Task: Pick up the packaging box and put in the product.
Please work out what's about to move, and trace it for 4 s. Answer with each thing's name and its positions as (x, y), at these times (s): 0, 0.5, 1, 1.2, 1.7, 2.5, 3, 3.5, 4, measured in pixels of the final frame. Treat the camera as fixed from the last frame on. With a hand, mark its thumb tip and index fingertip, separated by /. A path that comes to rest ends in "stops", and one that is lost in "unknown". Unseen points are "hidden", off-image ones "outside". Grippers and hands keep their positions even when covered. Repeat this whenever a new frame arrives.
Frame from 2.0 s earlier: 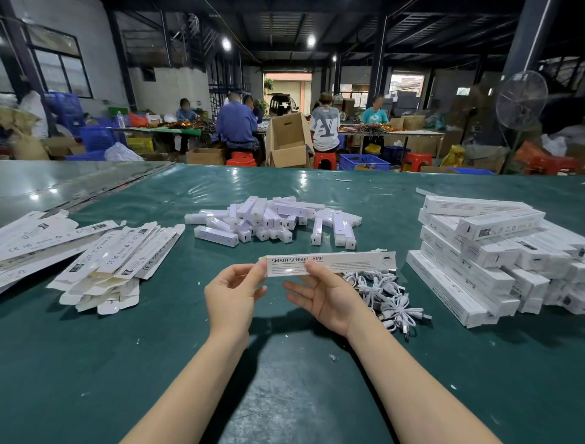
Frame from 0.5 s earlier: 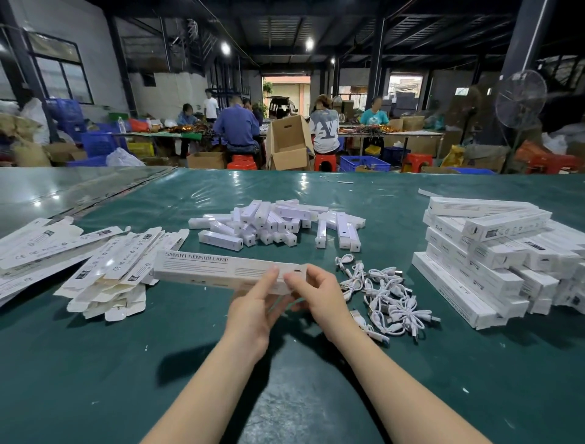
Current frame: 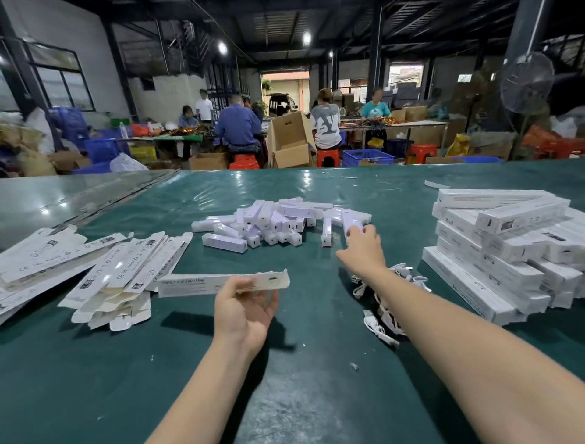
white sensor lamp packaging box: (224, 283) (234, 280) (247, 265) (244, 269) (213, 276) (204, 270) (221, 276) (222, 274) (238, 271)
small white bar lamp: (356, 228) (356, 234) (348, 245) (349, 246) (298, 258) (297, 268) hidden hidden hidden
left hand: (257, 277)/(257, 276) (264, 264)/(265, 270) (273, 267)/(282, 265) (268, 267)/(268, 268) (248, 263)/(245, 264) (245, 264)/(235, 260) (258, 267)/(251, 264) (258, 267)/(252, 265) (259, 266)/(265, 260)
right hand: (342, 250)/(349, 236) (336, 254)/(353, 249) (337, 257)/(350, 244) (344, 257)/(345, 258) (317, 256)/(323, 259) (311, 264)/(310, 262) (279, 278)/(271, 270) (368, 277)/(361, 266) (361, 275)/(355, 258)

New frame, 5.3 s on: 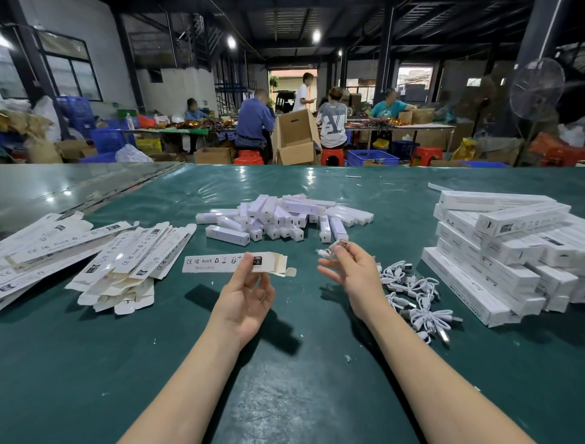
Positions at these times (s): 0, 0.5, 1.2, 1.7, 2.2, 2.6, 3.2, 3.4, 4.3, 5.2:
white sensor lamp packaging box: (234, 264) (234, 264) (229, 262) (234, 269) (236, 273) (237, 275) (235, 271) (240, 271) (237, 269) (237, 266)
coiled white USB cable: (332, 252) (321, 246) (296, 262) hidden hidden hidden hidden hidden hidden hidden
left hand: (250, 253)/(257, 259) (254, 253)/(258, 260) (266, 259)/(261, 255) (277, 268)/(280, 259) (278, 273)/(286, 264) (281, 277)/(289, 265) (256, 253)/(265, 262) (265, 264)/(270, 268) stops
right hand: (333, 246)/(330, 250) (317, 246)/(327, 239) (282, 272)/(286, 260) (292, 271)/(303, 262) (291, 266)/(299, 269) (289, 269)/(297, 273) (286, 279)/(289, 272) (289, 280)/(297, 259) (295, 271)/(291, 275) (294, 271)/(297, 270)

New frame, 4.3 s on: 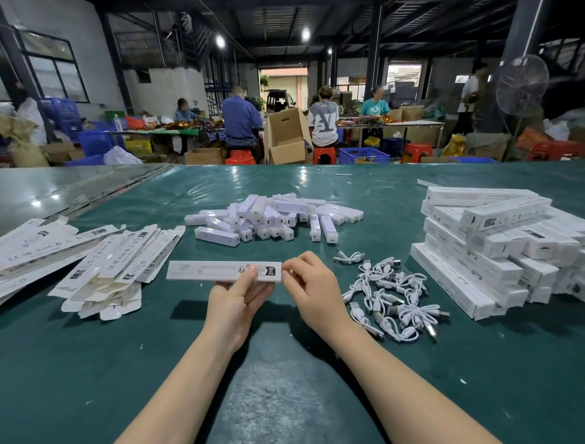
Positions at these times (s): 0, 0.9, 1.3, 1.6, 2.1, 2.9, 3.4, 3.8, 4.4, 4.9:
white sensor lamp packaging box: (225, 271) (225, 267) (228, 268) (227, 268) (222, 276) (213, 278) (223, 268) (226, 268) (253, 277) (251, 282)
left hand: (254, 265)/(262, 263) (256, 266)/(261, 264) (259, 265)/(266, 262) (259, 265)/(262, 262) (262, 265)/(253, 257) (254, 261)/(251, 254) (245, 254)/(245, 259) (235, 258)/(169, 259) (273, 278)/(278, 284) (269, 289)/(274, 295)
right hand: (283, 271)/(280, 275) (283, 271)/(285, 270) (284, 268)/(288, 267) (287, 267)/(292, 270) (279, 269)/(281, 248) (259, 266)/(269, 235) (280, 261)/(280, 257) (275, 269)/(286, 262) (257, 299)/(266, 280) (247, 308)/(259, 292)

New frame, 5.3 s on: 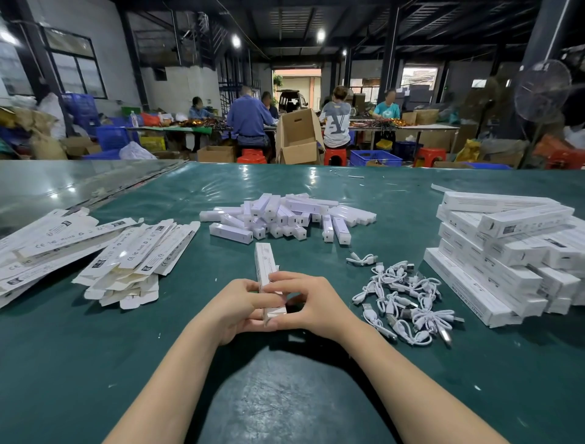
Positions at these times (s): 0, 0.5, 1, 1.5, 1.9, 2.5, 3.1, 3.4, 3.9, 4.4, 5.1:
white sensor lamp packaging box: (270, 279) (270, 282) (300, 287) (315, 282) (320, 280) (312, 265) (398, 194) (483, 211) (501, 208) stops
white packaging box with black label: hidden hidden hidden hidden hidden hidden hidden hidden hidden (174, 248) (200, 264)
left hand: (284, 305)/(283, 296) (286, 301)/(287, 299) (306, 310)/(312, 295) (307, 311)/(321, 286) (315, 306)/(323, 287) (318, 315)/(328, 293) (295, 283)/(273, 248) (300, 292)/(287, 258) (299, 297)/(289, 261) (209, 267)/(200, 248) (203, 288)/(188, 280)
right hand: (264, 322)/(261, 289) (266, 311)/(258, 287) (295, 271)/(320, 240) (310, 262)/(324, 243) (314, 261)/(330, 245) (302, 264)/(316, 250) (379, 210)/(375, 218) (446, 215)/(450, 223) (443, 218)/(443, 211) (302, 287)/(300, 282) (306, 289)/(302, 287)

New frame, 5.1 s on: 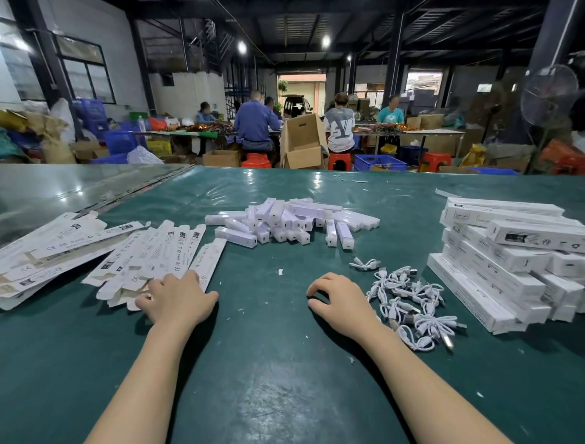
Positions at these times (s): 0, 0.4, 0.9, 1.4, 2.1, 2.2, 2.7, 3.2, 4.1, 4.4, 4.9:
white packaging box with black label: (205, 267) (234, 261) (350, 263) (356, 260) (353, 262) (354, 261) (355, 263) (356, 263) (373, 263) (380, 259) (354, 264)
left hand: (207, 292)/(193, 283) (221, 265)/(224, 283) (308, 294)/(304, 278) (294, 291)/(292, 289) (282, 293)/(285, 291) (277, 301)/(287, 290) (294, 285)/(288, 276) (298, 279)/(288, 282) (313, 277)/(313, 249) (339, 297)/(323, 241) (313, 276)/(299, 258)
right hand: (308, 294)/(305, 291) (305, 291)/(306, 292) (323, 263)/(319, 269) (321, 270)/(320, 268) (317, 282)/(309, 271) (320, 281)/(309, 271) (319, 283)/(309, 268) (325, 277)/(309, 273) (333, 268)/(317, 252) (344, 257)/(327, 254) (317, 276)/(302, 262)

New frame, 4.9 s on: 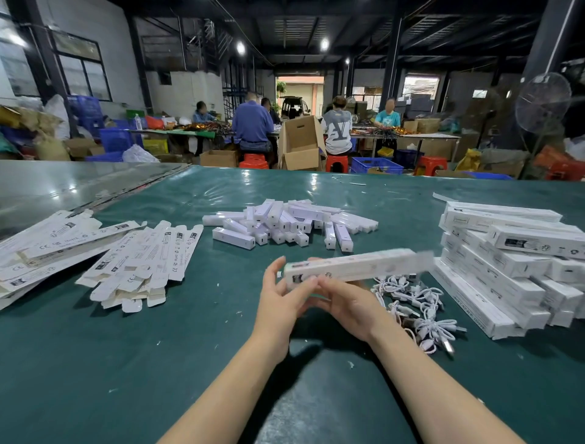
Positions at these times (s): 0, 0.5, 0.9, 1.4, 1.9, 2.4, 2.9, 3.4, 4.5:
white packaging box with black label: (355, 267) (233, 255) (239, 265) (225, 262) (239, 261) (213, 264) (216, 254) (243, 263) (252, 262)
small white bar lamp: (344, 237) (344, 237) (344, 237) (350, 242) (310, 276) (283, 269) (284, 278) (300, 270) hidden
left hand: (313, 279)/(299, 260) (192, 244)/(186, 242) (274, 271)/(260, 249) (229, 246)/(249, 257) (247, 252)/(259, 257) (216, 251)/(236, 257) (231, 249)/(241, 253) (261, 258)/(264, 255) (270, 260)/(271, 270)
right hand: (317, 279)/(302, 264) (321, 282)/(328, 260) (320, 263)/(338, 244) (332, 249)/(344, 244) (322, 286)/(316, 271) (299, 292)/(293, 276) (298, 291)/(292, 278) (301, 280)/(300, 265) (278, 296)/(273, 288)

